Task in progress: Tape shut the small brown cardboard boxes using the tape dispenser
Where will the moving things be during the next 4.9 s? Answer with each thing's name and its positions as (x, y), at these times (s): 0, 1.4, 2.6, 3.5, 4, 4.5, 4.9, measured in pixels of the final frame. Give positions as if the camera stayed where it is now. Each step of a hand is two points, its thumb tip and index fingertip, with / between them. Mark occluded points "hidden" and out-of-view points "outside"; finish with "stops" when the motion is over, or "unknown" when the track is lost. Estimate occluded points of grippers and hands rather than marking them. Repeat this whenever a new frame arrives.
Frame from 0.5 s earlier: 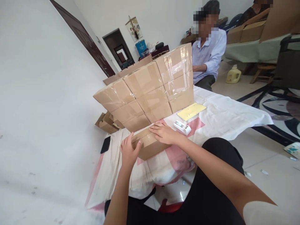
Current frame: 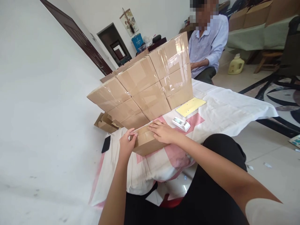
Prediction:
left hand: (135, 135)/(134, 129) (183, 139)/(180, 131) (177, 124)/(175, 118) (180, 124)/(176, 119) (178, 123)/(174, 118) stops
right hand: (153, 134)/(148, 128) (175, 106)/(173, 108) (175, 107)/(177, 105) (187, 113)/(189, 111) (185, 116)/(188, 113) (178, 114)/(181, 113) (173, 112)/(178, 114)

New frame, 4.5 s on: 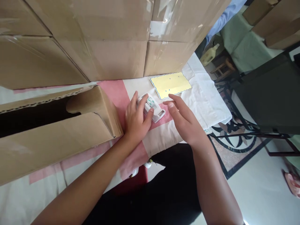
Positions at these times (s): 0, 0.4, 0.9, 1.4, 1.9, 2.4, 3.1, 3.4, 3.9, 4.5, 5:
strip of clear tape: hidden hidden hidden hidden hidden hidden hidden hidden (169, 122) (169, 126) (171, 128)
left hand: (153, 109)/(148, 97) (153, 110)/(148, 96) (161, 117)/(147, 94) (161, 118)/(145, 93) (165, 118)/(145, 93) (161, 119)/(146, 94) stops
right hand: (169, 102)/(167, 96) (161, 90)/(160, 94) (164, 89)/(159, 99) (161, 76)/(157, 94) (171, 86)/(162, 100) (188, 101)/(177, 106) (167, 101)/(167, 116) (169, 111)/(167, 121) (174, 120)/(169, 131) (178, 127)/(172, 133) (181, 130)/(175, 137)

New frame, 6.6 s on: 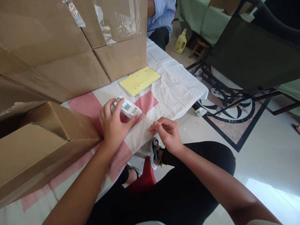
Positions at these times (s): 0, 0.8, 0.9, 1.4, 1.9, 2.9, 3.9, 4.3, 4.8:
strip of clear tape: (147, 121) (149, 119) (149, 118) (151, 119) (153, 117) (144, 105) (139, 114) hidden hidden
left hand: (136, 114)/(124, 99) (135, 115)/(126, 100) (135, 115)/(127, 100) (135, 114)/(134, 113) (137, 113)/(135, 113) (138, 112)/(134, 116) (123, 114)/(120, 102) stops
right hand: (153, 122)/(153, 132) (154, 121)/(155, 131) (154, 121)/(156, 131) (155, 123)/(158, 133) (162, 119)/(164, 130) (141, 97)/(146, 96) (133, 110)/(132, 107) (135, 110)/(133, 107) (136, 109)/(131, 108)

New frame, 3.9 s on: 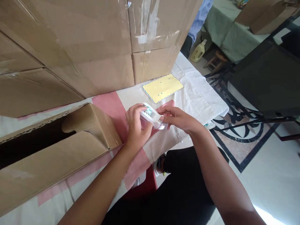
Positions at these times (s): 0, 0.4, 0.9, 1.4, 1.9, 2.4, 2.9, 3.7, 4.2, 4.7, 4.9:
right hand: (158, 119)/(156, 116) (158, 120)/(156, 116) (160, 118)/(155, 116) (161, 118)/(156, 115) (158, 117)/(154, 114) (157, 116)/(154, 115) (162, 120)/(163, 117) (159, 120)/(157, 107) (159, 122)/(153, 106) stops

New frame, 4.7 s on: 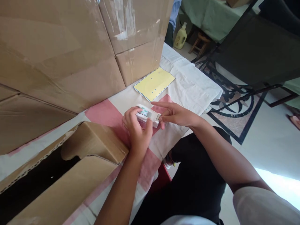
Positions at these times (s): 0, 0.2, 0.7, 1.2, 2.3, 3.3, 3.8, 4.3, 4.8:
left hand: (147, 120)/(144, 111) (147, 120)/(143, 111) (145, 120)/(141, 112) (144, 120)/(141, 112) (142, 112)/(136, 112) (141, 113)/(135, 111) (140, 112)/(138, 113) (138, 111)/(137, 112) (138, 111)/(138, 114)
right hand: (159, 120)/(150, 104) (159, 120)/(149, 104) (159, 119)/(149, 104) (159, 119)/(149, 102) (160, 120)/(148, 103) (161, 119)/(157, 107) (163, 119)/(163, 120) (165, 121)/(169, 127) (168, 124)/(170, 127)

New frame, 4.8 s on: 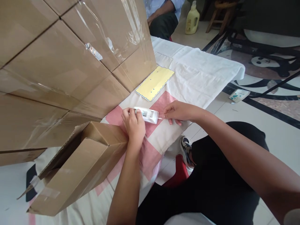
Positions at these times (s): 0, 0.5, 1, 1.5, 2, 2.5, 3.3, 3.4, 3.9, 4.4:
strip of clear tape: (161, 118) (161, 118) (160, 110) (139, 95) (129, 91) (124, 94) (126, 95) (122, 96) hidden hidden
right hand: (164, 119)/(166, 122) (165, 118)/(167, 121) (164, 114)/(165, 116) (146, 104)/(143, 99) (141, 103)/(131, 95) (140, 108)/(125, 97) (137, 108)/(129, 101) (136, 108)/(129, 102) (137, 107)/(136, 101) (137, 105)/(140, 102)

